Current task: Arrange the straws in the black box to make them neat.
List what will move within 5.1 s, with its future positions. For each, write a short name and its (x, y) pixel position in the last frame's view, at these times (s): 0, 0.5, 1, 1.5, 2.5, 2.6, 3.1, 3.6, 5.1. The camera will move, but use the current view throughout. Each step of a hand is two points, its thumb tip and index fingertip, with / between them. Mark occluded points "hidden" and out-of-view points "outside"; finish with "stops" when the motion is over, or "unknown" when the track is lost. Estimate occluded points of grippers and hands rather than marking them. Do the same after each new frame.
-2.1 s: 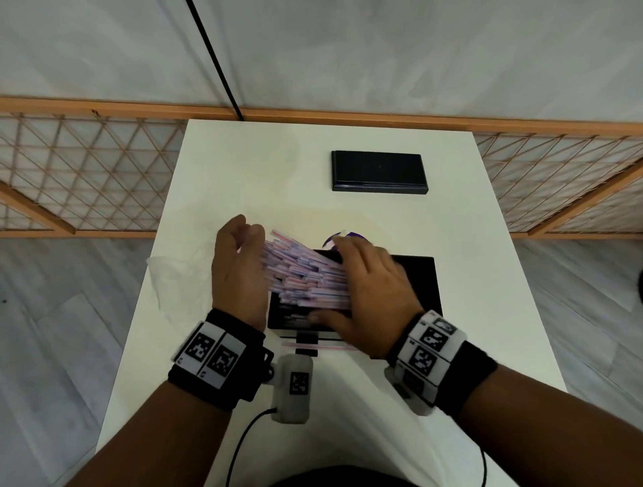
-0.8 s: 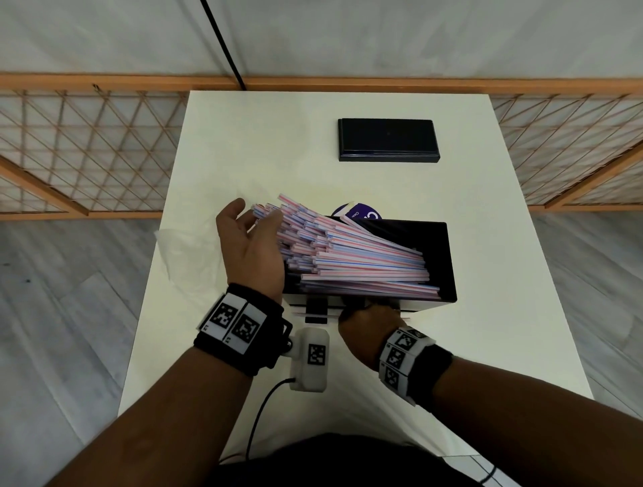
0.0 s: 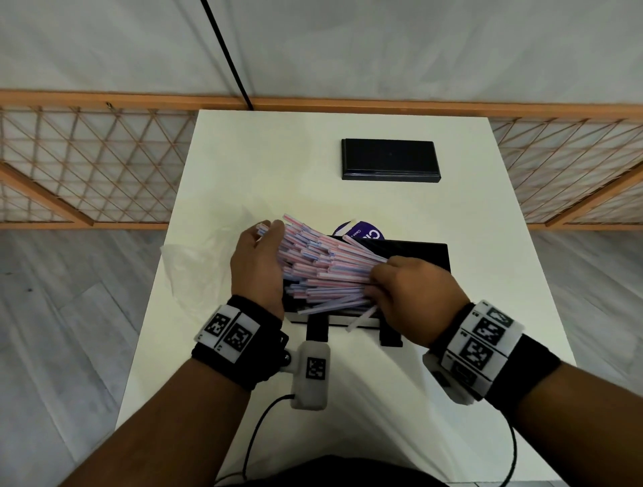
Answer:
left hand: (278, 221)/(278, 222) (276, 224)/(277, 226) (280, 222)/(271, 232) (276, 227)/(264, 239) (290, 229)/(296, 236) (293, 229)/(294, 236) (293, 228)/(285, 254) (302, 228)/(294, 251) (309, 220)/(291, 262)
right hand: (370, 288)/(379, 293) (380, 303)/(384, 300) (344, 323)/(362, 298) (333, 306)/(370, 302) (340, 321)/(354, 307) (340, 322)/(368, 315) (347, 320)/(367, 288) (344, 290)/(352, 274) (351, 298)/(363, 279)

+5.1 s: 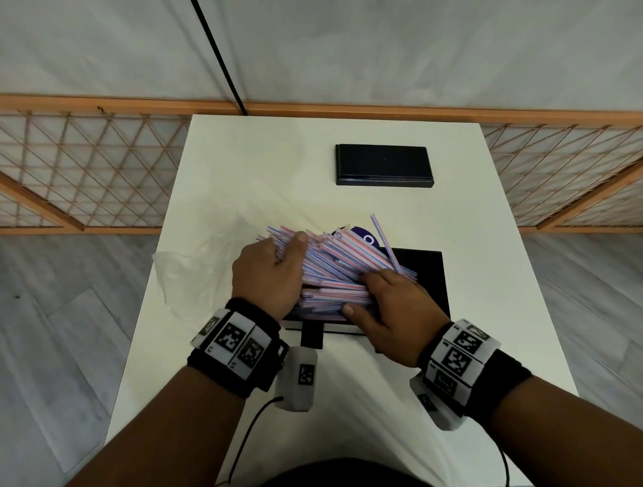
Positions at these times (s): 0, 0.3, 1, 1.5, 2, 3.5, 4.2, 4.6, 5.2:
bunch of pink and blue striped straws: (336, 271) (338, 272) (329, 272) (337, 272) (339, 274) (354, 284) (339, 280) (358, 287) (353, 285)
single striped straw: (387, 245) (387, 245) (387, 245) (387, 245) (387, 245) (421, 240) hidden hidden hidden
left hand: (304, 227)/(286, 270) (301, 237)/(297, 275) (279, 227)/(273, 246) (301, 240)/(299, 265) (278, 237)/(265, 247) (286, 228)/(279, 229) (305, 224)/(297, 218) (289, 233)/(302, 236) (287, 233)/(296, 242)
right hand: (346, 306)/(358, 286) (353, 309)/(367, 285) (321, 311)/(352, 285) (335, 307)/(354, 284) (340, 307)/(361, 286) (417, 232)/(420, 239) (332, 286)/(344, 240) (326, 293)/(316, 242) (335, 300)/(354, 263)

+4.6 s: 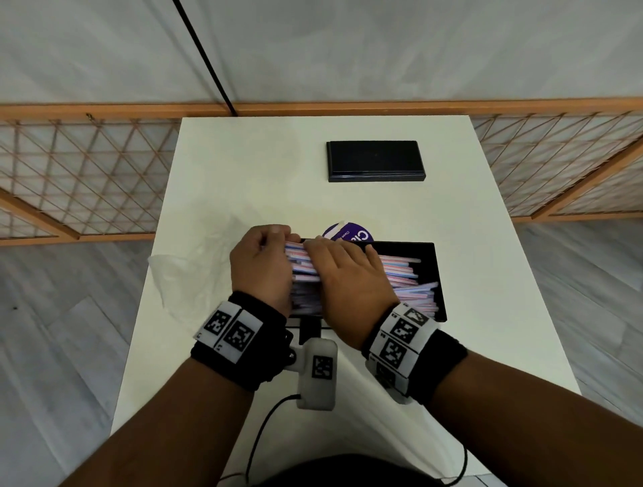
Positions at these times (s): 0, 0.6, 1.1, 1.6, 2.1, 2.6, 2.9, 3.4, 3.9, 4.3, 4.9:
left hand: (281, 230)/(294, 234) (279, 231)/(289, 240) (295, 233)/(263, 218) (290, 239)/(283, 230) (336, 266)/(327, 261) (331, 245)/(330, 245) (342, 247)/(343, 247) (344, 243)/(351, 233) (314, 244)/(320, 248) (304, 261)/(300, 266) (293, 235)/(290, 244)
right hand: (321, 288)/(308, 239) (329, 295)/(348, 258) (316, 297)/(338, 255) (326, 314)/(350, 267) (317, 333)/(338, 265) (339, 335)/(352, 274) (343, 328)/(349, 267) (339, 333)/(359, 263) (337, 332)/(350, 254) (324, 338)/(340, 274) (318, 336)/(339, 274)

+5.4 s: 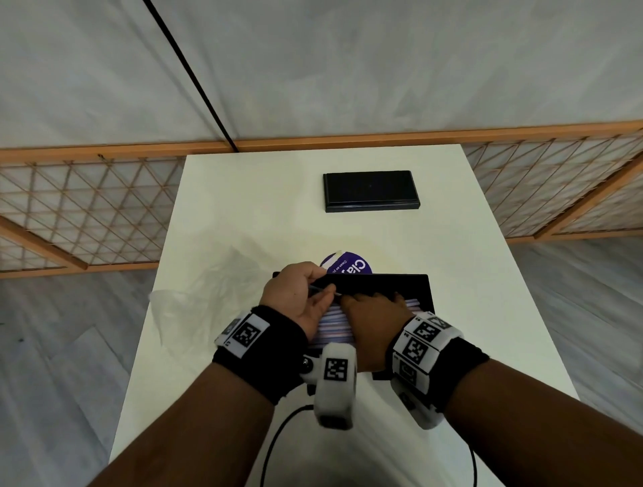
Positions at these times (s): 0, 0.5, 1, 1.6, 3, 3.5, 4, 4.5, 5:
left hand: (326, 273)/(326, 275) (338, 283)/(335, 281) (306, 266)/(308, 268) (279, 297)/(284, 299) unknown
right hand: (331, 367)/(338, 303) (326, 373)/(334, 302) (324, 375)/(338, 304) (314, 376)/(329, 306) (337, 373)/(343, 307) (344, 375)/(339, 306) (337, 377)/(338, 313) (338, 374)/(337, 322) (342, 366)/(339, 316)

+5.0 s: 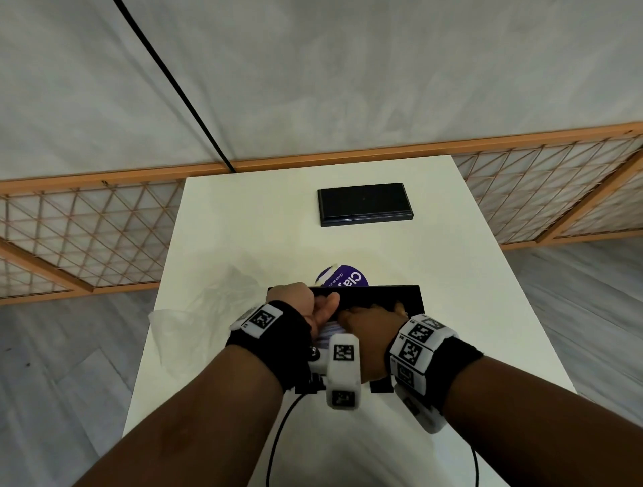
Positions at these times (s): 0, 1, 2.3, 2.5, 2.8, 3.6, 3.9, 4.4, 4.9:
bunch of pink and blue striped straws: (334, 328) (335, 336) (338, 335) (344, 342) (346, 345) (350, 354) stops
open black box: (347, 328) (347, 328) (350, 332) (351, 333) (348, 339) (349, 344) stops
left hand: (311, 294)/(315, 289) (285, 296)/(280, 321) (343, 347)/(337, 304) (333, 381)/(335, 328) (335, 385)/(331, 332) (341, 394)/(337, 340) (340, 391)/(336, 340) (341, 389)/(335, 342) (338, 389)/(333, 346)
right hand: (337, 379)/(334, 329) (325, 390)/(344, 320) (320, 391)/(342, 323) (338, 394)/(352, 328) (346, 392)/(356, 334) (360, 398)/(356, 346) (359, 402)/(356, 347) (359, 401)/(357, 351) (355, 405)/(357, 359)

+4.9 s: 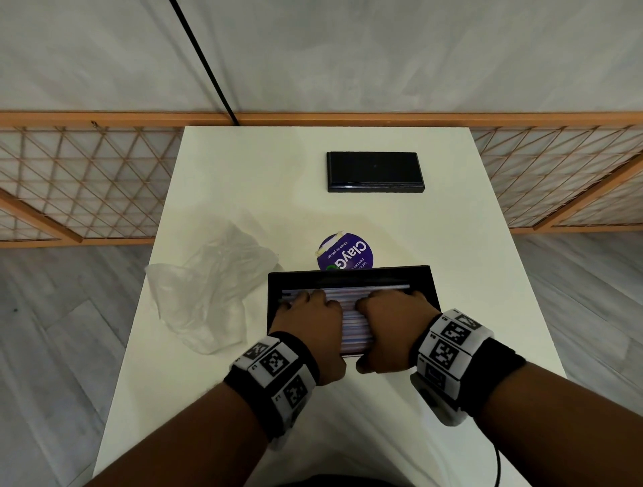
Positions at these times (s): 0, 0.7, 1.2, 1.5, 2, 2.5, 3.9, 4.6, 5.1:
left hand: (339, 354)/(335, 312) (339, 355)/(334, 310) (341, 355)/(340, 311) (342, 355)/(340, 316) (338, 355)/(337, 318) (339, 355)/(336, 316) (338, 356)/(340, 326) stops
right hand: (357, 370)/(360, 327) (355, 369)/(360, 325) (358, 370)/(358, 325) (357, 367)/(363, 331) (357, 370)/(362, 330) (358, 366)/(361, 329) (361, 361)/(362, 333) (363, 359)/(363, 331) (363, 363)/(368, 338)

